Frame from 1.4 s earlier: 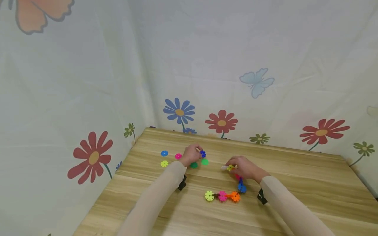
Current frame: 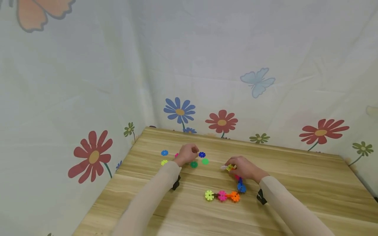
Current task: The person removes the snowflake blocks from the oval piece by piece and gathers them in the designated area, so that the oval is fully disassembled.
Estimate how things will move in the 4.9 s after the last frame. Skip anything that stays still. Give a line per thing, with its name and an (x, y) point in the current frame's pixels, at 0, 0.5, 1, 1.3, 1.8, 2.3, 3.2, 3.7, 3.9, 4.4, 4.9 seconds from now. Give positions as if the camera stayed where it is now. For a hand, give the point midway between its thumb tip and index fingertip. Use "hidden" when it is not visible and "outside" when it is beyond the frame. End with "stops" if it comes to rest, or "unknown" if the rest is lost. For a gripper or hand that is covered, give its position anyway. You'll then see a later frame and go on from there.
white snowflake block: (224, 168) (224, 168) (223, 169) (221, 168) (221, 168) (222, 168) (223, 168) (220, 168) (218, 170) (199, 168) (180, 164)
left hand: (194, 152) (202, 163) (213, 168) (217, 168) (217, 168) (218, 169) (220, 169) (218, 168) (215, 168) (198, 165) (178, 160)

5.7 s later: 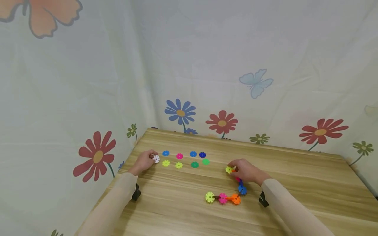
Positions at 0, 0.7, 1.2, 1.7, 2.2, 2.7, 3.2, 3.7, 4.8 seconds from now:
yellow snowflake block: (229, 170) (229, 170) (228, 170) (227, 170) (227, 170) (226, 168) (223, 170) (222, 169) (219, 169)
pink snowflake block: (239, 180) (238, 180) (238, 179) (237, 179) (236, 179) (235, 178) (234, 177) (233, 176) (230, 170)
multicolored chain of snowflake blocks: (236, 199) (235, 199) (236, 199) (236, 199) (236, 199) (236, 198) (237, 197) (237, 196) (241, 192)
left hand: (154, 157) (153, 158) (161, 154) (179, 154) (196, 161) (210, 167) (216, 167) (216, 167) (213, 168)

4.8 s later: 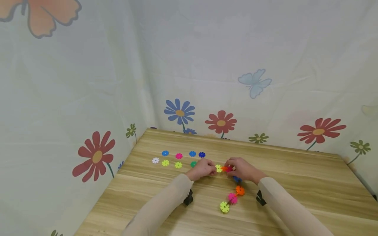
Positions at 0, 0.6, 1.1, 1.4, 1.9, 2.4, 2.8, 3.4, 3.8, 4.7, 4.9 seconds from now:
yellow snowflake block: (219, 168) (219, 169) (218, 169) (217, 169) (209, 167) (192, 166) (177, 166) (169, 173) stops
left hand: (212, 168) (216, 166) (215, 167) (214, 166) (207, 165) (190, 164) (175, 163) (166, 169) (166, 169) (183, 166) (192, 168)

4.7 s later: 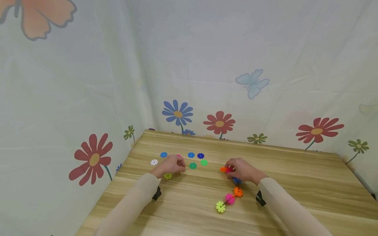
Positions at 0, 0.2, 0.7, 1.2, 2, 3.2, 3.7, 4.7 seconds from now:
orange snowflake block: (223, 169) (222, 169) (221, 169) (220, 169) (220, 168) (209, 164) (194, 160) (183, 174)
left hand: (182, 168) (190, 169) (208, 170) (214, 169) (216, 168) (206, 164) (192, 160) (181, 173)

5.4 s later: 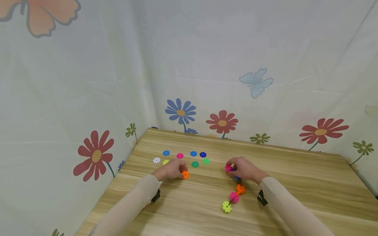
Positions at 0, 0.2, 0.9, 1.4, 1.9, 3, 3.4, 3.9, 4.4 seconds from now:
pink snowflake block: (228, 168) (229, 168) (228, 168) (227, 168) (226, 169) (224, 170) (221, 172) (220, 173) (220, 175)
left hand: (182, 173) (182, 173) (193, 169) (207, 170) (218, 169) (218, 170) (216, 172) stops

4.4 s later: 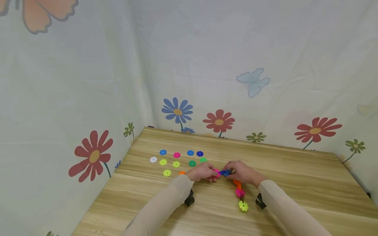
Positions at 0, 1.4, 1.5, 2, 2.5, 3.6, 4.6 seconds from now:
pink snowflake block: (217, 174) (214, 170) (213, 169) (204, 159) (208, 158) (216, 164) (217, 163)
left hand: (213, 173) (211, 168) (211, 167) (201, 157) (204, 157) (211, 163) (209, 167)

